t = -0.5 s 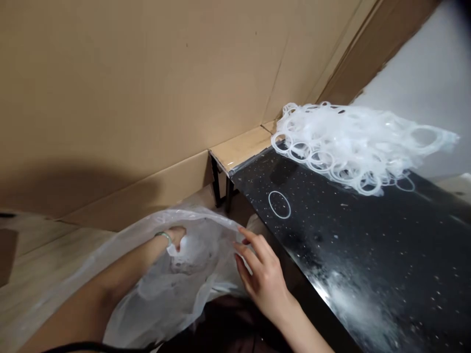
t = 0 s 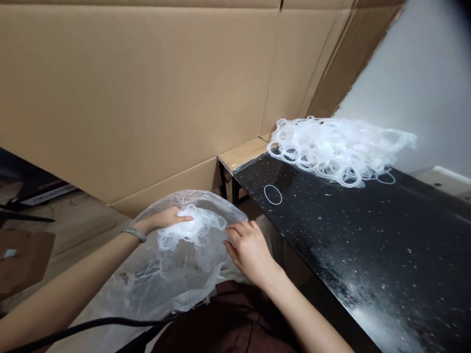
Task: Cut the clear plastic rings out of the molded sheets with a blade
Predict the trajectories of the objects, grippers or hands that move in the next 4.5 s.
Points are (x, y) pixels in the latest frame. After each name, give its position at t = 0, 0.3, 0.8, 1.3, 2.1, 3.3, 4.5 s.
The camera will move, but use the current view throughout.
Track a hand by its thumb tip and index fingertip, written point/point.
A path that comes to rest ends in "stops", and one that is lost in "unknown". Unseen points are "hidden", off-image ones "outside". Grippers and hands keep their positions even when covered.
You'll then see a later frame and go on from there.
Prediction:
large open clear plastic bag: (173, 270) (162, 283) stops
crumpled clear ring sheet: (190, 227) (178, 242) (178, 239) (167, 235) (191, 235) (180, 229) hidden
left hand: (193, 219)/(180, 225) (190, 209)/(188, 226) (167, 226)/(164, 229) (161, 210)/(166, 215) (170, 230)/(168, 221) (176, 189)/(177, 196) (272, 169)/(273, 163)
right hand: (225, 241)/(223, 233) (193, 231)/(188, 218) (198, 205)/(205, 213) (198, 208)/(205, 212) (189, 211)/(188, 217) (193, 206)/(195, 196) (273, 194)/(269, 188)

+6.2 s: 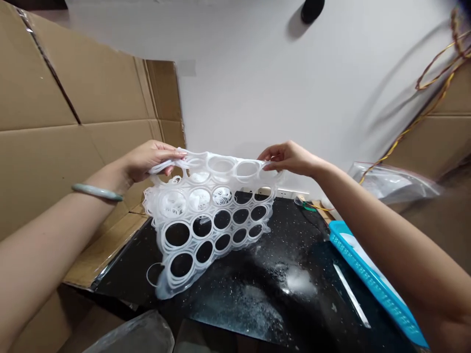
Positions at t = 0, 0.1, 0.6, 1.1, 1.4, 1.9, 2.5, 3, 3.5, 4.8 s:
clear molded ring sheet: (215, 214) (220, 204) (231, 210) (226, 235) (228, 234) (235, 236) (237, 240) (239, 240) (238, 242) (261, 210)
left hand: (188, 156)/(183, 164) (192, 160)/(188, 168) (200, 173)/(198, 187) (202, 213)/(210, 207) (205, 231)/(213, 213) (205, 243)/(212, 242) (208, 247)/(214, 242) (210, 242)/(214, 240) (210, 241)/(213, 241) unknown
right hand: (264, 169)/(260, 163) (269, 163)/(268, 166) (269, 176)/(269, 182) (215, 227)/(216, 224) (205, 225)/(211, 232) (215, 244)/(218, 249) (214, 239)/(214, 241) (215, 238)/(219, 244) (218, 240)/(222, 245) unknown

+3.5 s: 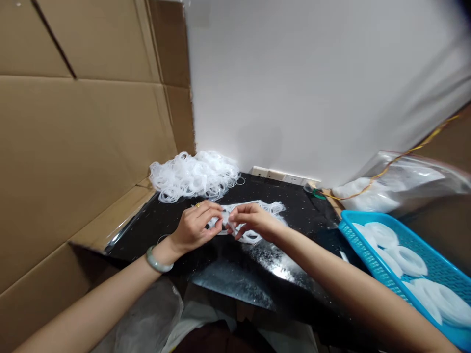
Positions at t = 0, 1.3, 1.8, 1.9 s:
clear molded ring sheet: (243, 222) (268, 193) stops

